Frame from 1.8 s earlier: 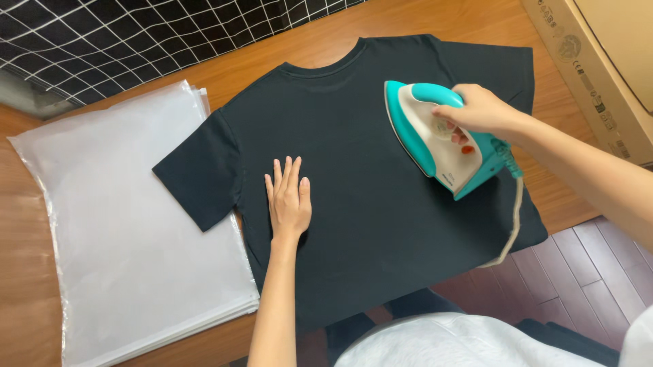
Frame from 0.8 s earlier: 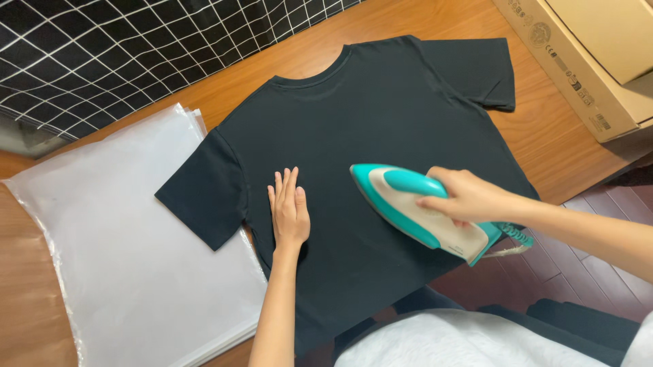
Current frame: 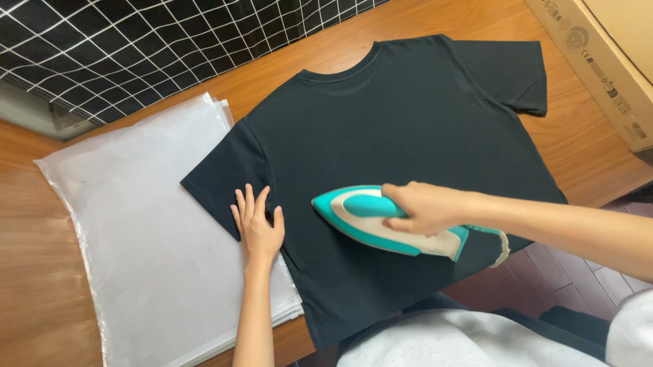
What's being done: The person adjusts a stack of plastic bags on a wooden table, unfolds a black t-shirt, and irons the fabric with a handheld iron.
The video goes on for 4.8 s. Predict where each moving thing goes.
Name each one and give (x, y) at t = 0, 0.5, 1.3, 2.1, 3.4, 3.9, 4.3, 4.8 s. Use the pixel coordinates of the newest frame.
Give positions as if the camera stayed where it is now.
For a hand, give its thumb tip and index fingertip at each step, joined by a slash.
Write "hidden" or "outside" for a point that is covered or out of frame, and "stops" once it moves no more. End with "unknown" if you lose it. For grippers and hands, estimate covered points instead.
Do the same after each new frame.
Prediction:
teal and white iron: (393, 221) (386, 186) (354, 236) (368, 254) (350, 272) (402, 258) (496, 246) (415, 267)
left hand: (279, 209)/(268, 189) (254, 207)/(253, 190) (246, 208)/(248, 189) (256, 219)/(269, 211) (289, 230)/(297, 210) (323, 227)/(306, 206) stops
right hand: (390, 222)/(390, 211) (373, 172)/(390, 175) (352, 241)/(356, 227) (370, 260)/(370, 239) (334, 268)/(335, 260) (389, 241)/(388, 240) (505, 220)/(504, 224) (403, 252)/(405, 255)

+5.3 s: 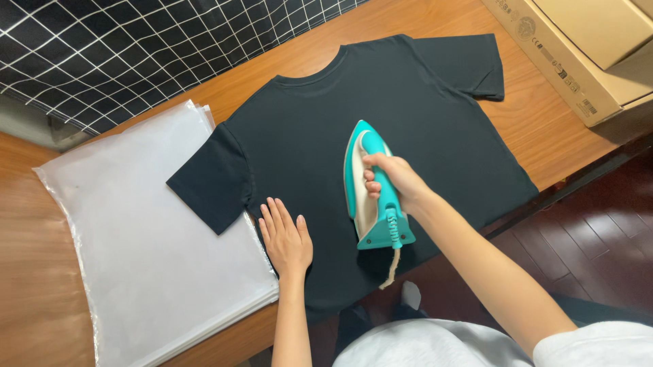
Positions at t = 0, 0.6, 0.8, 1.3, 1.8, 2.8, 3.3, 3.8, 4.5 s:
teal and white iron: (373, 189) (473, 207) (495, 217) (419, 212) (299, 171) (187, 215) (189, 181) (192, 185) (190, 195)
left hand: (300, 218)/(278, 202) (300, 219)/(277, 202) (298, 218)/(275, 201) (292, 215)/(278, 198) (197, 200)/(188, 183) (160, 191)/(158, 173) (174, 188)/(157, 172) (173, 188)/(158, 172) (163, 191)/(153, 172)
right hand: (360, 160)/(364, 166) (485, 172)/(475, 174) (515, 185)/(508, 188) (430, 174)/(415, 179) (286, 140)/(287, 146) (162, 190)/(172, 197) (163, 155)/(172, 165) (167, 158)/(174, 168) (157, 175)/(172, 183)

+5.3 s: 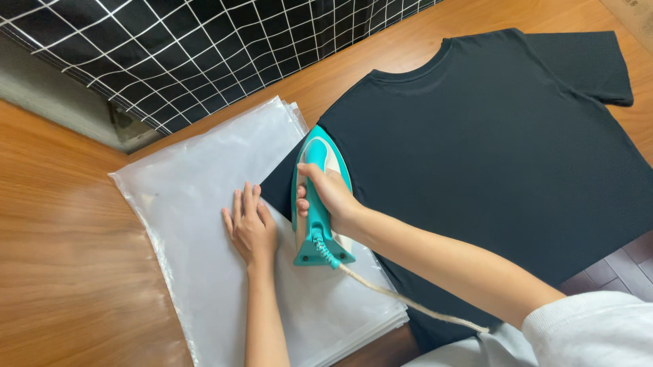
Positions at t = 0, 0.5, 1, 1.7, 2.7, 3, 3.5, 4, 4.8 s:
teal and white iron: (321, 199) (325, 204) (321, 211) (321, 194) (310, 215) (320, 200) (321, 194) (310, 214) (461, 178)
left hand: (258, 204)/(249, 183) (258, 204)/(250, 183) (257, 205)/(248, 184) (257, 207)/(248, 185) (260, 205)/(246, 185) (258, 206)/(246, 187) (257, 207)/(247, 188) (255, 206)/(247, 186) (324, 193)/(316, 171)
right hand: (297, 167)/(300, 178) (296, 177)/(299, 186) (290, 190)/(295, 196) (294, 163)/(299, 172) (279, 201)/(284, 207) (291, 169)/(295, 177) (291, 162)/(295, 172) (279, 195)/(281, 202) (453, 134)/(463, 157)

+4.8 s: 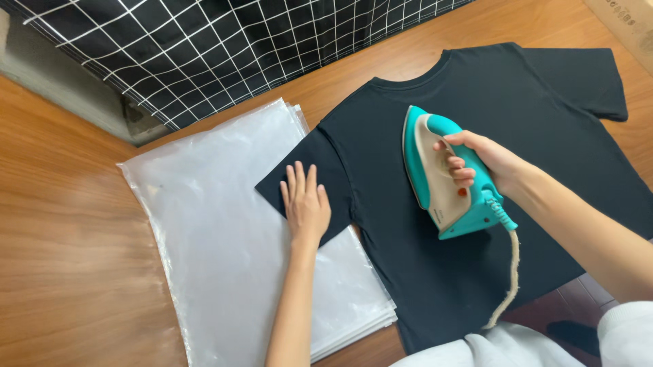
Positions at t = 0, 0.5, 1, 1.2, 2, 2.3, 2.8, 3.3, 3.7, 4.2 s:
teal and white iron: (449, 175) (406, 210) (389, 171) (388, 152) (416, 228) (484, 202) (614, 164) (542, 125) (521, 100) (589, 139)
left hand: (320, 188)/(313, 167) (338, 185)/(330, 163) (336, 185)/(328, 163) (336, 185)/(329, 163) (336, 184)/(330, 162) (339, 184)/(331, 162) (407, 184)/(391, 162) stops
right hand: (443, 134)/(451, 155) (400, 183)/(392, 189) (375, 143)/(371, 153) (375, 125)/(370, 136) (401, 208)/(403, 218) (484, 173)/(477, 181) (622, 130)/(613, 142) (543, 92)/(535, 103) (530, 54)/(521, 66) (597, 105)/(587, 116)

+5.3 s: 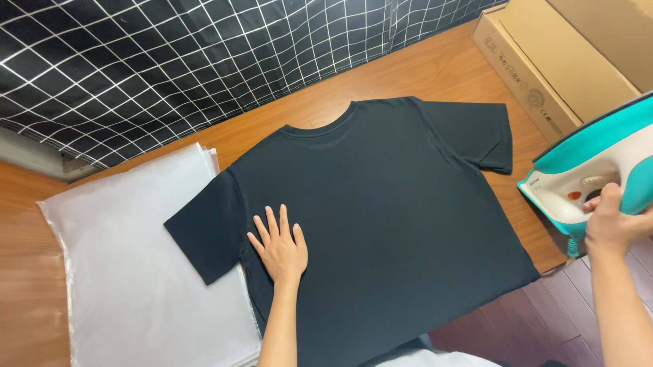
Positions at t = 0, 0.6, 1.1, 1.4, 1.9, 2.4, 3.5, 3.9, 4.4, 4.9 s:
teal and white iron: (597, 178) (593, 186) (573, 183) stops
black t-shirt: (367, 229) (367, 229) (367, 229) (366, 215) (353, 196) (360, 203) (361, 191) (361, 184) (361, 201) (361, 201)
left hand: (295, 227)/(282, 206) (295, 227)/(282, 208) (312, 243)/(296, 222) (310, 233)/(294, 211) (296, 205)/(283, 187) (246, 239)/(238, 245) (228, 191)/(230, 197) (235, 186)/(229, 197) (294, 216)/(284, 196) (295, 217)/(284, 197)
right hand: (612, 185)/(616, 194) (590, 205)/outside (422, 213)/(419, 193) (418, 203)/(414, 181) (403, 176)/(400, 156) (456, 156)/(467, 157) (454, 105)/(458, 114) (465, 113)/(463, 104) (513, 110)/(509, 93) unknown

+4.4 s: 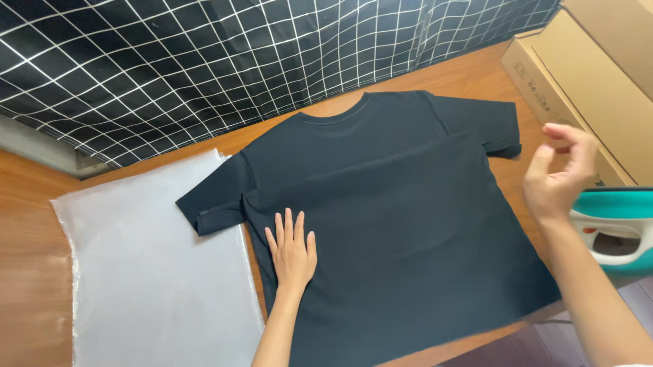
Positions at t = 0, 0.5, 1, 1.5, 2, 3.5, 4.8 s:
teal and white iron: (615, 224) (615, 224) (632, 205) (502, 220) (323, 242) (333, 272) (337, 325)
left hand: (310, 234)/(301, 212) (310, 234)/(301, 212) (272, 227)/(275, 213) (234, 222)/(248, 215) (222, 215)/(247, 211) (238, 224)/(246, 214) (246, 223)/(248, 212)

